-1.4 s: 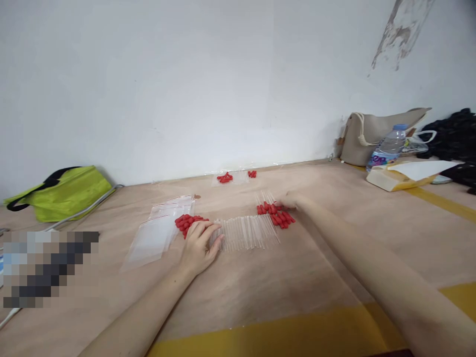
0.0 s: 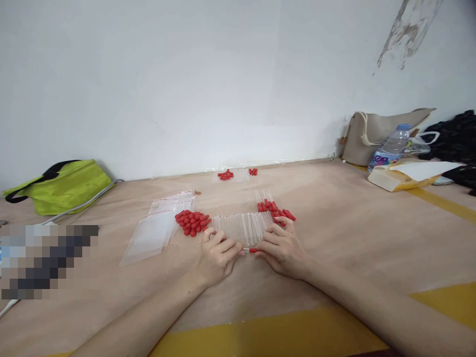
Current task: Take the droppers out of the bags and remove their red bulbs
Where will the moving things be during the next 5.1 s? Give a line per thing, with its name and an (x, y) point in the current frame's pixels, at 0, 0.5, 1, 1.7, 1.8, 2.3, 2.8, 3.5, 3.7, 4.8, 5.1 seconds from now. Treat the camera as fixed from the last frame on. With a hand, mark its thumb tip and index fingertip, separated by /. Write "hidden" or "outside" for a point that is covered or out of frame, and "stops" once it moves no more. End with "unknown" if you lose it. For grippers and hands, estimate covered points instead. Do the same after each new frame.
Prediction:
clear glass dropper tube: (244, 250) (247, 252) (215, 213) (219, 229) (219, 229) hidden hidden hidden hidden hidden hidden
red rubber bulb: (254, 251) (257, 253) (291, 197) (290, 205) (288, 204) (289, 206) (283, 206) hidden hidden hidden hidden
clear glass dropper tube: hidden hidden hidden hidden hidden hidden hidden hidden (268, 196) (241, 244) (242, 249)
red rubber bulb: hidden hidden hidden hidden hidden hidden hidden (270, 205) (270, 206) (253, 245) (252, 250)
left hand: (241, 249)/(243, 249) (239, 250)/(241, 252) (212, 223)/(220, 211) (230, 236)/(231, 230) (231, 237)/(231, 230) (232, 240)/(232, 228) (232, 248)/(230, 226) (231, 246)/(230, 225) (230, 246)/(229, 225) (237, 243)/(239, 243) (235, 247)/(238, 248)
right hand: (257, 250)/(261, 252) (264, 250)/(262, 254) (294, 201)/(291, 195) (290, 205)/(291, 206) (290, 204)/(292, 205) (288, 203)/(285, 206) (282, 205)/(284, 205) (271, 206)/(282, 206) (269, 207)/(282, 210) (254, 247)/(253, 242) (256, 251)/(255, 251)

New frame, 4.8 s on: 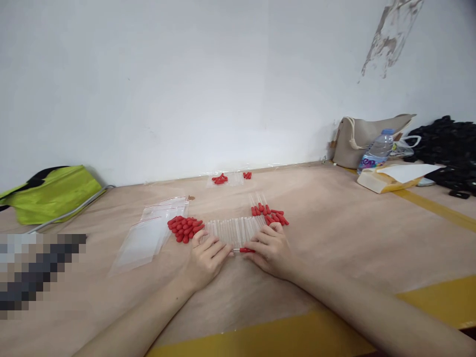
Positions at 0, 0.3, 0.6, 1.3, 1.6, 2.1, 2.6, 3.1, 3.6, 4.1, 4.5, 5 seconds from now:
clear glass dropper tube: (234, 250) (235, 255) (203, 221) (206, 234) (208, 236) hidden hidden hidden hidden hidden hidden hidden
red rubber bulb: (246, 250) (245, 256) (280, 205) (277, 205) (282, 203) hidden hidden hidden hidden hidden hidden hidden
clear glass dropper tube: hidden hidden hidden hidden hidden hidden (255, 200) (241, 235) (240, 249) (241, 254) (210, 229) (207, 231)
red rubber bulb: hidden hidden hidden hidden hidden hidden (258, 209) (261, 232) (252, 248) (252, 255) (277, 223) (291, 202)
left hand: (230, 249)/(232, 249) (228, 253)/(231, 254) (197, 233)/(205, 224) (204, 235)/(209, 231) (208, 234)/(210, 229) (213, 238)/(214, 229) (212, 239)/(213, 230) (222, 240)/(226, 224) (233, 250)/(235, 250) (233, 253)/(235, 253) (202, 237)/(209, 233) (205, 231)/(211, 229)
right hand: (247, 252)/(246, 247) (249, 256)/(248, 256) (279, 214)/(273, 210) (281, 206)/(280, 206) (282, 203)/(278, 202) (278, 203)/(278, 201) (255, 203)/(259, 209) (264, 232)/(269, 234) (253, 251)/(251, 247) (258, 254)/(255, 257) (277, 228)/(273, 227) (291, 206)/(290, 201)

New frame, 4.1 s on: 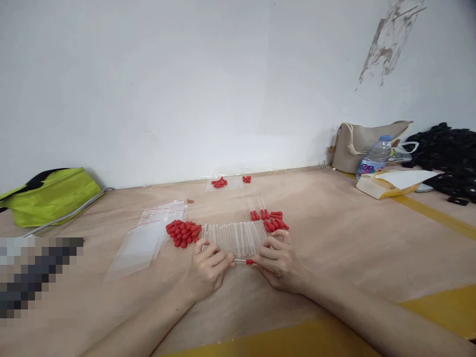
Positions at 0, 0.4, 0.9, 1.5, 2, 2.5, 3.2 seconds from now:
clear glass dropper tube: (239, 261) (209, 235) (206, 237) hidden hidden hidden hidden
red rubber bulb: (251, 262) (277, 230) (291, 208) (283, 206) (280, 211) stops
glass dropper with red bulb: hidden hidden (265, 209) (265, 209) (265, 209) (265, 209) (267, 197)
left hand: (232, 259)/(234, 260) (201, 242)/(208, 238) (204, 237)/(210, 235) (208, 276)/(217, 239) (209, 261)/(216, 240) (207, 252)/(216, 240) (209, 250)/(216, 238)
right hand: (257, 261)/(254, 263) (277, 234)/(272, 234) (290, 212)/(290, 207) (284, 209)/(282, 207) (278, 209)/(277, 212) (266, 206)/(271, 209) (266, 198)/(270, 202)

